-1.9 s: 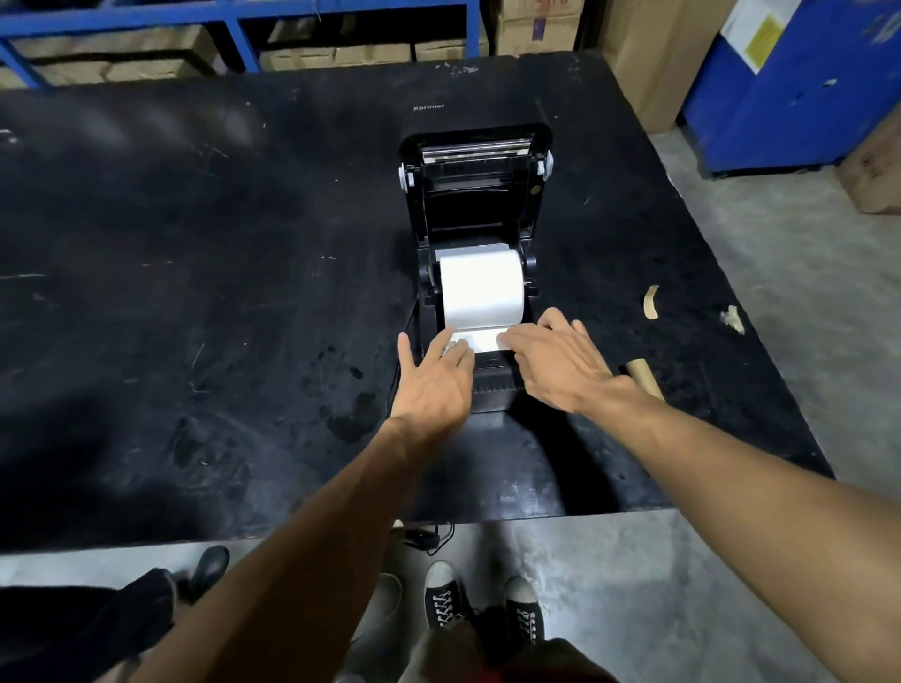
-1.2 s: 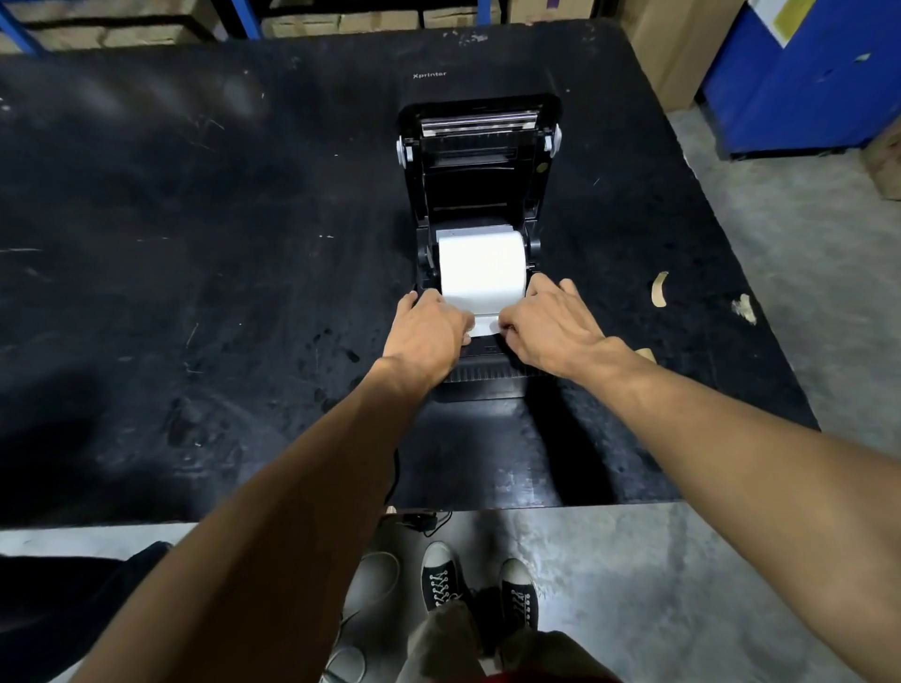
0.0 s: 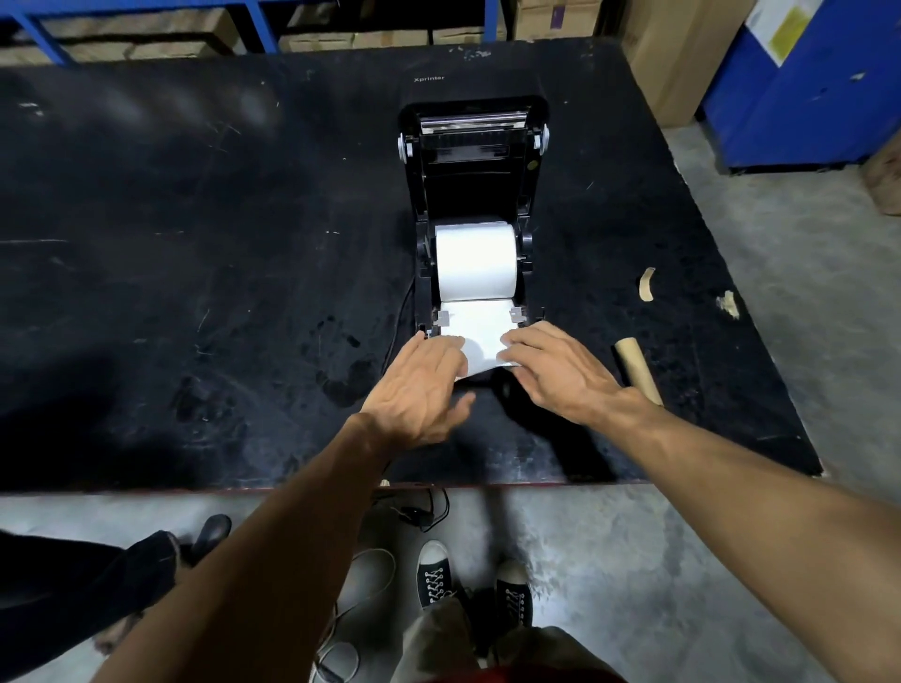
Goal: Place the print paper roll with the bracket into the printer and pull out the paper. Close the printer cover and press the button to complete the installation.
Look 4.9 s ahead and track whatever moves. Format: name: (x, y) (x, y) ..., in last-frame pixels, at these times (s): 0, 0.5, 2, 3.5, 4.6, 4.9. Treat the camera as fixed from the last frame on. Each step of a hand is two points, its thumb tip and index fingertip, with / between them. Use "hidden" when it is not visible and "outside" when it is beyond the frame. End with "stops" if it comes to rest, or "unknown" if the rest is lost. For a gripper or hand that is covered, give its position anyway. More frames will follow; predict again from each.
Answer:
black hinged printer cover: (473, 151) (473, 151) (473, 151) (480, 128) (479, 200) (474, 162)
left hand: (461, 392)/(454, 374) (443, 388)/(463, 349) (447, 351)/(450, 353) (435, 72)/(409, 122) (407, 223)/(416, 234) (404, 144)/(402, 177)
right hand: (527, 374)/(511, 363) (520, 387)/(513, 383) (519, 355)/(517, 352) (525, 55)/(552, 98) (545, 222)/(562, 203) (537, 145)/(548, 167)

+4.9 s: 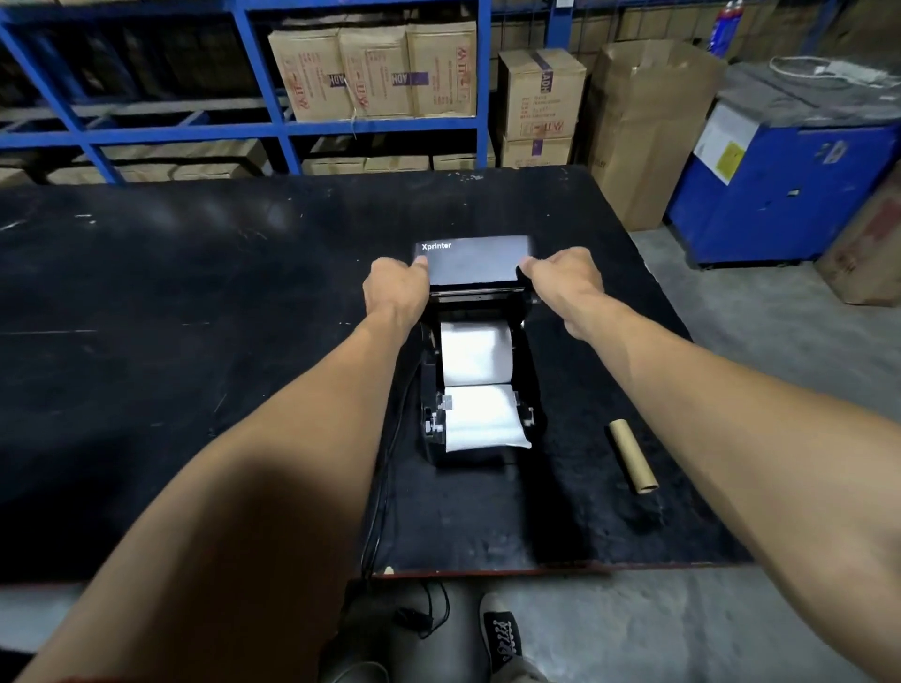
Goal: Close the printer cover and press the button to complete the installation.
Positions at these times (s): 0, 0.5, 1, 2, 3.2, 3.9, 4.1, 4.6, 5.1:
black hinged printer cover: (474, 270) (472, 253) (470, 252) (469, 256) (479, 360) stops
left hand: (416, 257)/(415, 283) (423, 230)/(418, 245) (426, 348)/(429, 343) (399, 225)/(405, 258) (428, 395)/(422, 409) (428, 402)/(419, 407) stops
right hand: (526, 258)/(535, 274) (495, 222)/(539, 224) (486, 228)/(528, 224) (520, 210)/(537, 231) (519, 400)/(546, 388) stops

